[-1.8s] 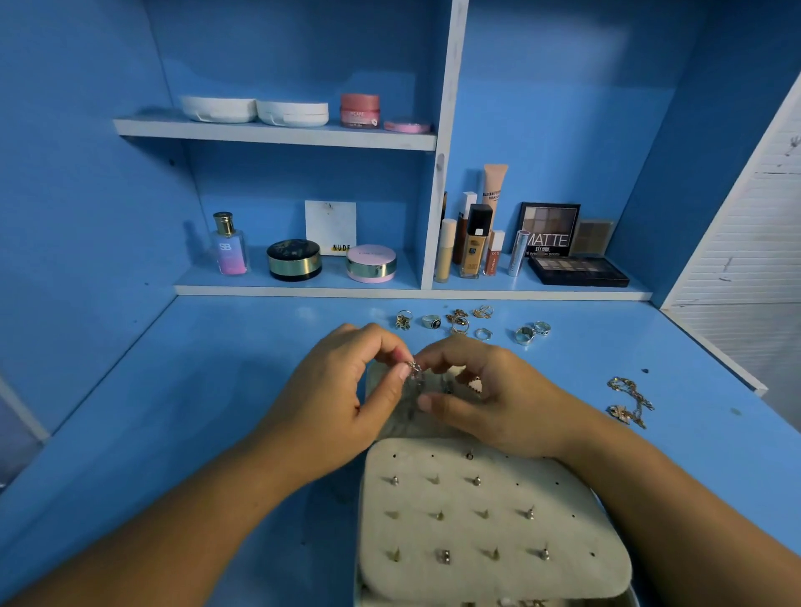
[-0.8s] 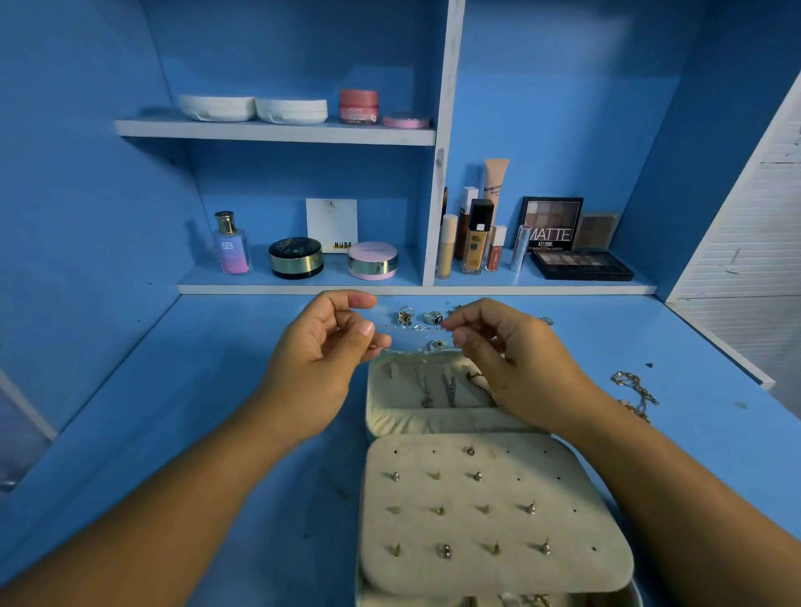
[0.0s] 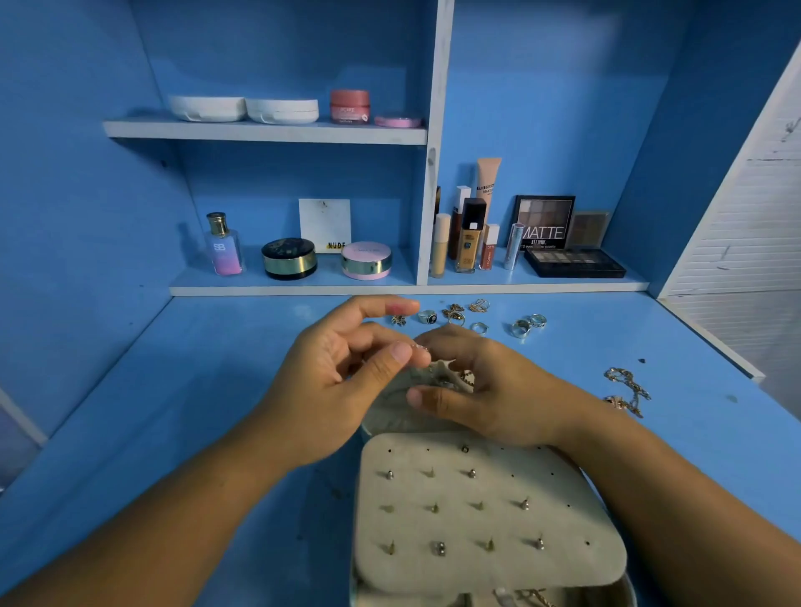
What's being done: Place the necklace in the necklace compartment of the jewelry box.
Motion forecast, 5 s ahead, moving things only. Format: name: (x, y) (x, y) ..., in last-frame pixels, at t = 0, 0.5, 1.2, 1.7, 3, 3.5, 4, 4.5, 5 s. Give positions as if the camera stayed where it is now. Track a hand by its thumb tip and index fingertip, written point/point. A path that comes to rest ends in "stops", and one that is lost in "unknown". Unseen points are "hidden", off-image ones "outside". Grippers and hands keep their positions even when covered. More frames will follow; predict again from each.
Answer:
silver necklace with round pendant: (419, 355) (426, 357) (409, 365) (434, 361) (407, 338) (417, 346) (422, 339) (430, 344) (422, 337)
left hand: (413, 344)/(420, 310) (364, 325)/(369, 297) (357, 298)/(354, 272) (457, 384)/(450, 343) (410, 329)/(417, 343) (413, 344)/(410, 346) (417, 358)/(448, 359) (402, 342)/(421, 357) (425, 355)/(439, 348)
right hand: (407, 391)/(397, 374) (490, 276)/(487, 301) (458, 321)/(463, 336) (443, 315)/(435, 318) (414, 371)/(397, 332) (416, 339)/(414, 348) (430, 317)/(429, 331) (452, 294)/(448, 331) (437, 310)/(411, 324)

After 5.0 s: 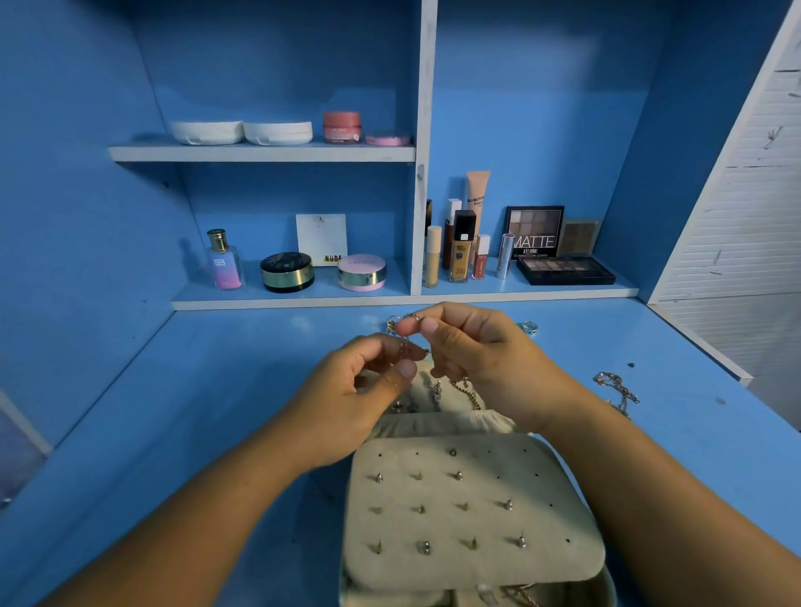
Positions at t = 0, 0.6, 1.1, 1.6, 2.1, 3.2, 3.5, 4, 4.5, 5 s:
silver necklace with round pendant: (411, 344) (403, 351) (409, 353) (400, 350) (389, 349) (384, 376) (398, 389) (410, 386) (394, 392) (392, 392)
left hand: (413, 361)/(428, 355) (394, 341)/(402, 343) (402, 348)/(412, 342) (414, 364)/(436, 353) (359, 345)/(370, 374) (366, 378)/(357, 410) (391, 371)/(396, 403) (372, 379)/(379, 386) (383, 414)/(372, 415) (378, 406)/(373, 402)
right hand: (424, 318)/(399, 332) (410, 346)/(412, 357) (398, 350)/(400, 364) (394, 332)/(397, 341) (415, 332)/(422, 347) (390, 374)/(385, 364) (384, 418)/(370, 396) (407, 363)/(398, 369) (393, 369)/(388, 373) (399, 357)/(394, 356)

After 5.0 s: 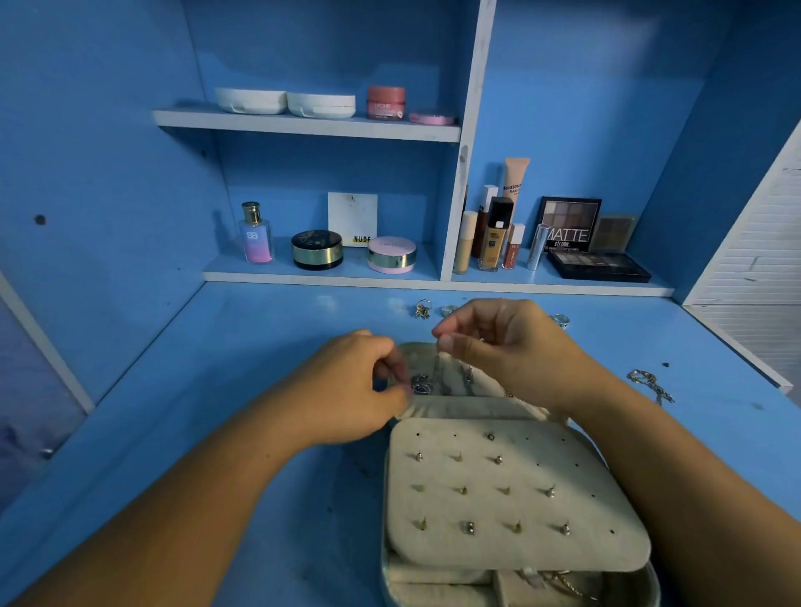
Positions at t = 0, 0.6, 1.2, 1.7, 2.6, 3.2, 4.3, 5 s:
silver necklace with round pendant: (428, 373) (435, 319) (427, 331) (428, 341) (436, 311) (429, 346) (420, 361) (415, 358)
left hand: (412, 386)/(408, 382) (412, 323)/(423, 348) (413, 297)/(433, 308) (399, 287)/(414, 305) (417, 333)/(408, 350) (423, 317)/(426, 340) (427, 335)/(448, 336) (418, 357)/(413, 376)
right hand: (438, 338)/(433, 337) (513, 268)/(508, 264) (458, 361)/(457, 340) (501, 264)/(493, 293) (541, 246)/(516, 267) (443, 356)/(422, 319) (414, 306)/(416, 322) (404, 339)/(423, 342)

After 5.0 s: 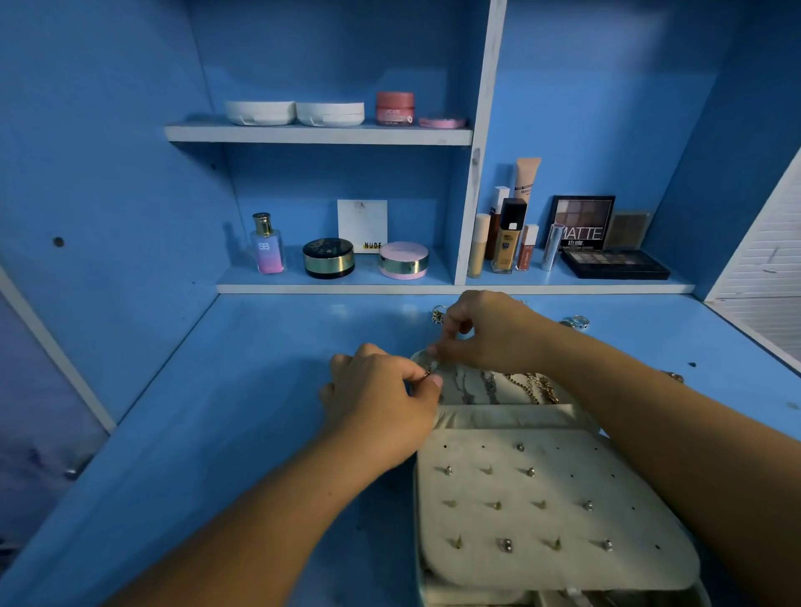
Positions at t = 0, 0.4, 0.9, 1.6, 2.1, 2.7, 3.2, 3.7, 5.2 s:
silver necklace with round pendant: (433, 365) (435, 372) (430, 395) (447, 399) (440, 391) (438, 386) (438, 386) (444, 389) (444, 389)
thin gold necklace: (675, 377) (675, 377) (675, 377) (675, 377) (675, 377) (675, 377) (675, 377) (675, 377) (537, 316)
left hand: (439, 366)/(434, 385) (442, 373)/(439, 387) (379, 363)/(372, 331) (385, 360)/(379, 329) (386, 360)/(379, 329) (385, 358)/(380, 329) (386, 358)/(380, 329) (384, 358)/(379, 329) (441, 342)/(442, 318)
right hand: (423, 347)/(443, 350) (428, 355)/(441, 339) (433, 404)/(417, 383) (436, 414)/(425, 399) (438, 413)/(426, 372) (461, 363)/(427, 353) (443, 390)/(419, 358) (524, 323)/(511, 303) (538, 279)/(526, 285)

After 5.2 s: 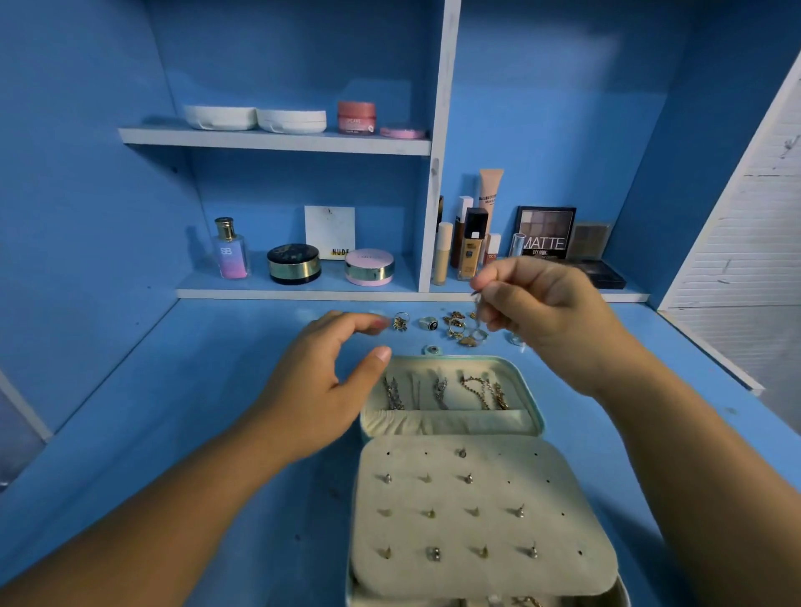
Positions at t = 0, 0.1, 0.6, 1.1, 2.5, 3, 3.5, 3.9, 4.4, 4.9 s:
thin gold necklace: (474, 323) (445, 337) (434, 320) (417, 338) (418, 340) (430, 314) (417, 337) (410, 375) (410, 379) (414, 384)
left hand: (388, 348)/(393, 325) (408, 364)/(415, 332) (415, 364)/(429, 363) (369, 322)/(383, 324) (452, 373)/(450, 348) (414, 335)/(434, 348) (393, 336)/(398, 372) (398, 360)/(368, 404) (397, 361)/(370, 404) (399, 374)/(376, 408)
right hand: (483, 287)/(470, 293) (447, 307)/(437, 314) (462, 283)/(454, 285) (464, 345)/(453, 350) (414, 319)/(419, 336) (450, 285)/(446, 301) (440, 314)/(454, 340) (403, 364)/(432, 364) (418, 368)/(404, 364) (426, 370)/(409, 365)

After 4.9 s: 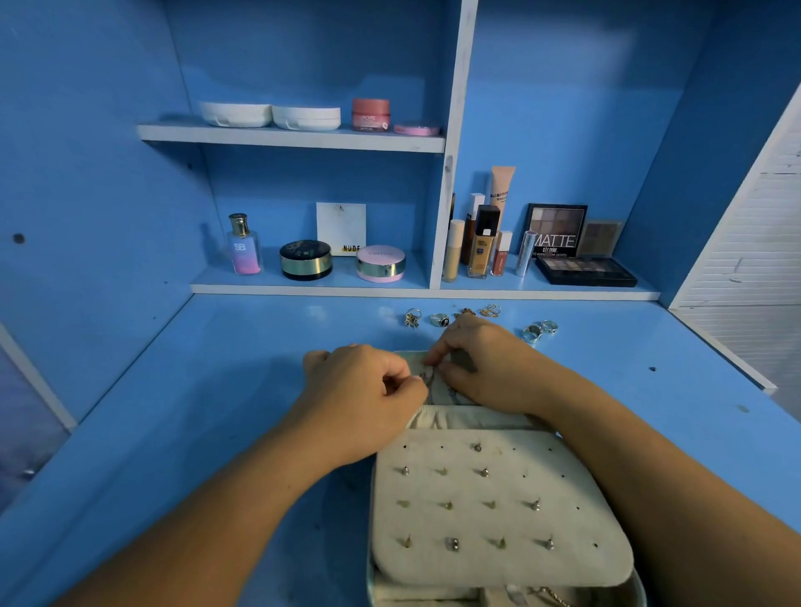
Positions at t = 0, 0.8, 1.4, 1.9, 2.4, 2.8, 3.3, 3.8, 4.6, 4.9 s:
short dark gold chain: (466, 313) (466, 313) (466, 313) (466, 313) (466, 313) (466, 313) (460, 315) (461, 311) (468, 355) (467, 351)
left hand: (414, 369)/(391, 403) (411, 380)/(403, 388) (412, 397)/(407, 394) (414, 394)/(407, 398) (372, 352)/(374, 334) (361, 353)/(362, 330) (361, 352)/(363, 327) (361, 351)/(361, 329) (453, 348)/(462, 338) (456, 350)/(455, 350)
right hand: (439, 366)/(422, 361) (444, 358)/(438, 366) (437, 380)/(422, 379) (425, 410)/(429, 408) (440, 371)/(435, 370) (513, 304)/(493, 304) (462, 309)/(459, 310) (472, 281)/(469, 289) (465, 339)/(461, 329) (479, 335)/(466, 320)

